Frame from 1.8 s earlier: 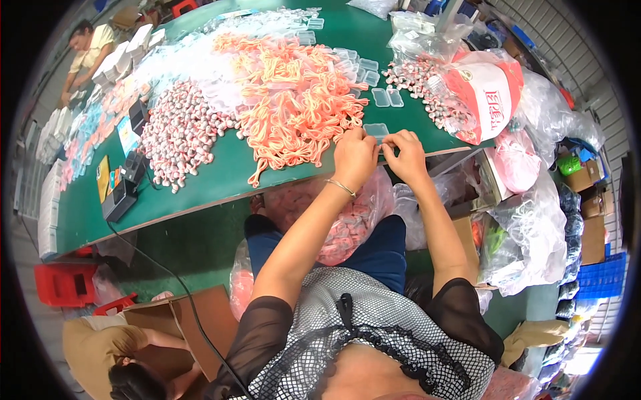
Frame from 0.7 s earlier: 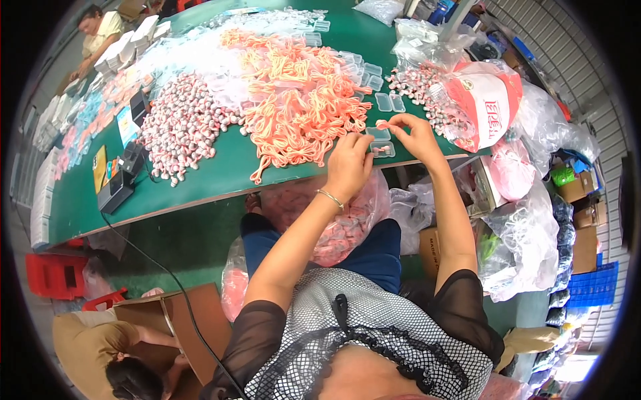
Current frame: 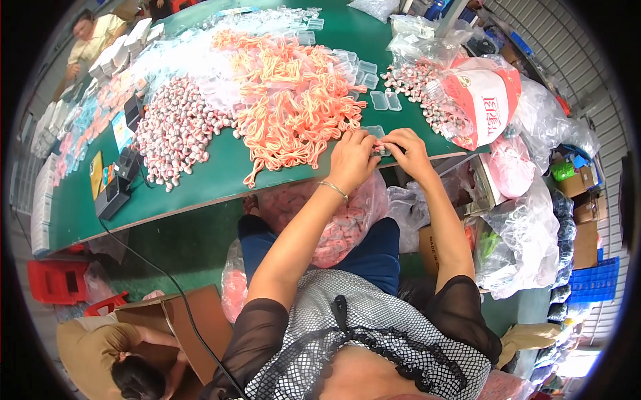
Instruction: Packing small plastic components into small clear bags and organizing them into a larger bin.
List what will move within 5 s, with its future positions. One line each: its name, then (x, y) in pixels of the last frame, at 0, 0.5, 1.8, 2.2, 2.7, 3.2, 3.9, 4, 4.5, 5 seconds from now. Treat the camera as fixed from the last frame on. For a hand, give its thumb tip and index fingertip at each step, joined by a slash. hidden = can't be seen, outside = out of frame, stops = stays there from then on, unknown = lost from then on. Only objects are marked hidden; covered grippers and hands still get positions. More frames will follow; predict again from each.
clear hinged plastic case: (377, 140) (377, 142) (377, 147) (375, 147) (375, 148) (376, 148) (374, 149) (376, 150) (376, 165) hidden
right hand: (387, 145)/(385, 139) (390, 143)/(387, 136) (388, 144)/(389, 138) (386, 151)/(389, 144) (385, 154)/(388, 148) (384, 156)/(387, 149) (383, 159)/(383, 149) (382, 160)/(382, 149) (377, 170)/(379, 156) (338, 209)/(339, 198)

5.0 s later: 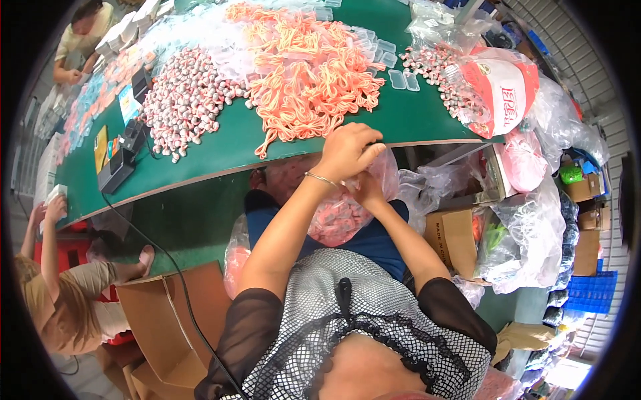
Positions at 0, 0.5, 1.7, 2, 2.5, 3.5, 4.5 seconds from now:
clear hinged plastic case: (404, 80) (404, 80) (396, 99) (396, 101) (397, 100) hidden (396, 100)
pink and grey nose clip: hidden hidden hidden hidden hidden (245, 96) (306, 97)
left hand: (380, 146)/(377, 137) (377, 150)/(378, 144) (236, 112)/(235, 106) (232, 109)/(231, 104) (230, 102)/(229, 102) (249, 105)/(245, 102) (311, 97)/(309, 91)
right hand: (350, 187)/(351, 176) (380, 167)/(378, 166) (397, 105)/(405, 107) stops

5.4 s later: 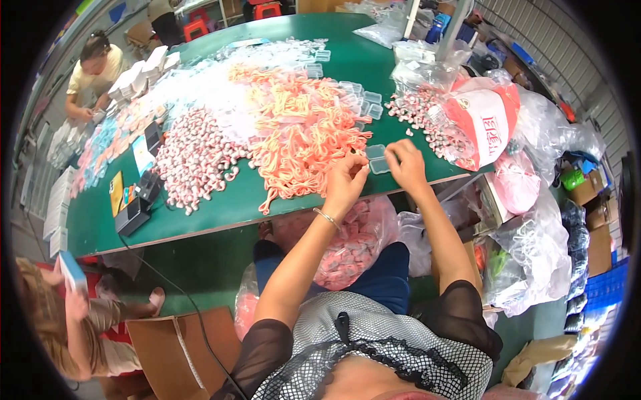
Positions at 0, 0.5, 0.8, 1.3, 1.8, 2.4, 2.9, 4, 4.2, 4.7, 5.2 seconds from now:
coiled orange cord: hidden hidden hidden hidden hidden (369, 135) (384, 150) (390, 164) stops
pink and grey earplugs: hidden hidden (413, 134) (384, 163) (386, 166) hidden hidden hidden hidden hidden hidden
left hand: (367, 169)/(367, 164) (370, 174)/(368, 170) (374, 173)/(372, 170) (379, 167)/(377, 163) (382, 172)/(380, 164) (382, 173)/(379, 162) (380, 174)/(376, 160) (383, 173)/(380, 161) (387, 170)/(384, 158) unknown
right hand: (386, 153)/(390, 153) (413, 132)/(411, 128) (415, 138)/(412, 133) (387, 166)/(389, 160) (389, 164)/(388, 160) (372, 136)/(371, 130) (393, 152)/(394, 148) (396, 161)/(394, 157) (399, 162)/(400, 159) (401, 160)/(398, 157) (401, 156)/(401, 154)

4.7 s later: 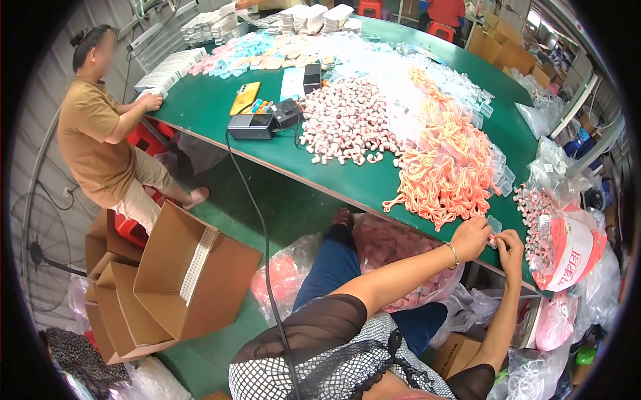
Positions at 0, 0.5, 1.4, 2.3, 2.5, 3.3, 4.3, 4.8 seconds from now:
clear hinged plastic case: (494, 231) (494, 232) (497, 239) (487, 240) stops
right hand: (499, 241)/(499, 238) (500, 238)/(501, 236) (505, 236)/(508, 235) (493, 248)/(495, 242) (490, 250)/(493, 244) (488, 250)/(492, 246) (484, 249)/(490, 240) (496, 209)/(500, 199)

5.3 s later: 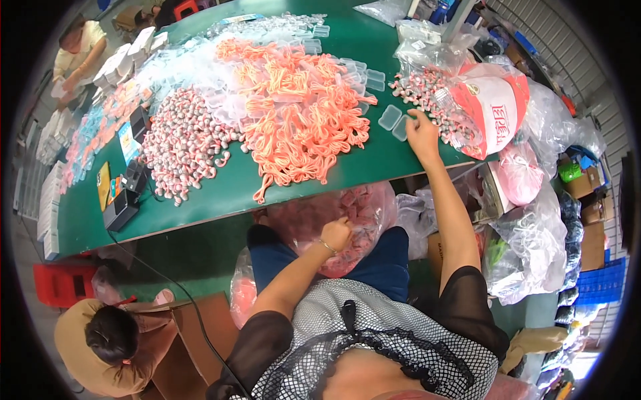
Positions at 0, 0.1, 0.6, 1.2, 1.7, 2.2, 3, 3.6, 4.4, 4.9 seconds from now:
clear hinged plastic case: (397, 123) (399, 132) (388, 144) (388, 144) (388, 144) (389, 141) (385, 160) (379, 160) (382, 158) (381, 166)
coiled orange cord: hidden hidden hidden hidden hidden hidden (364, 123) (374, 155) (383, 163) (381, 167)
pink and grey earplugs: hidden hidden hidden (403, 128) (398, 143) (395, 151) (390, 167) (384, 167) hidden hidden
pink and grey nose clip: hidden hidden hidden hidden (355, 135) (369, 150) (388, 170) (382, 170) stops
left hand: (353, 233)/(351, 227) (348, 235)/(346, 229) (353, 227)/(355, 221) (247, 148)/(245, 143) (353, 150)/(352, 144) (388, 148)/(387, 147) (383, 180)/(382, 164) (377, 180)/(370, 138) (377, 179)/(376, 159) (376, 177)/(371, 155)
right hand: (408, 120)/(410, 113) (406, 134)/(411, 126) (400, 100)/(404, 97) (405, 129)/(406, 124) (398, 144)/(400, 139) (395, 152)/(397, 147) (364, 122)/(364, 117) (388, 158)/(389, 153) (385, 147)/(382, 138) (392, 164)/(394, 157)

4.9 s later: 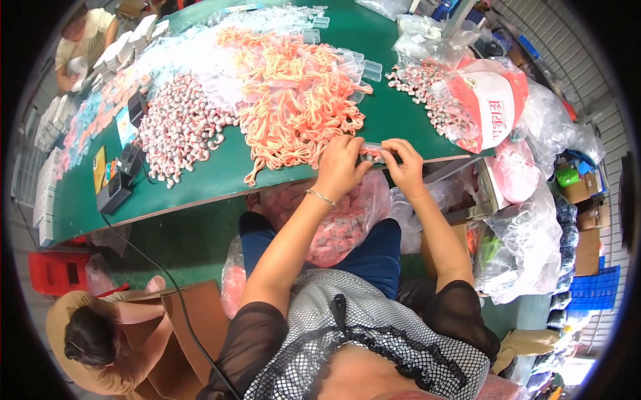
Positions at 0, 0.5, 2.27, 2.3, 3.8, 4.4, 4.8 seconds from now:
clear hinged plastic case: (372, 71) (372, 71) (372, 71) (372, 71) (396, 132) (379, 141) (379, 141)
left hand: (367, 163)/(362, 141) (364, 159)/(358, 153) (368, 175)/(363, 166) (368, 172)/(362, 165) (238, 134)/(235, 124) (220, 137)/(222, 135) (222, 134)/(221, 134)
right hand: (383, 151)/(386, 144) (378, 159)/(383, 154) (353, 194)/(353, 188) (351, 198)/(350, 192) (395, 140)/(395, 133) (394, 107)/(392, 101) (394, 85)/(394, 82)

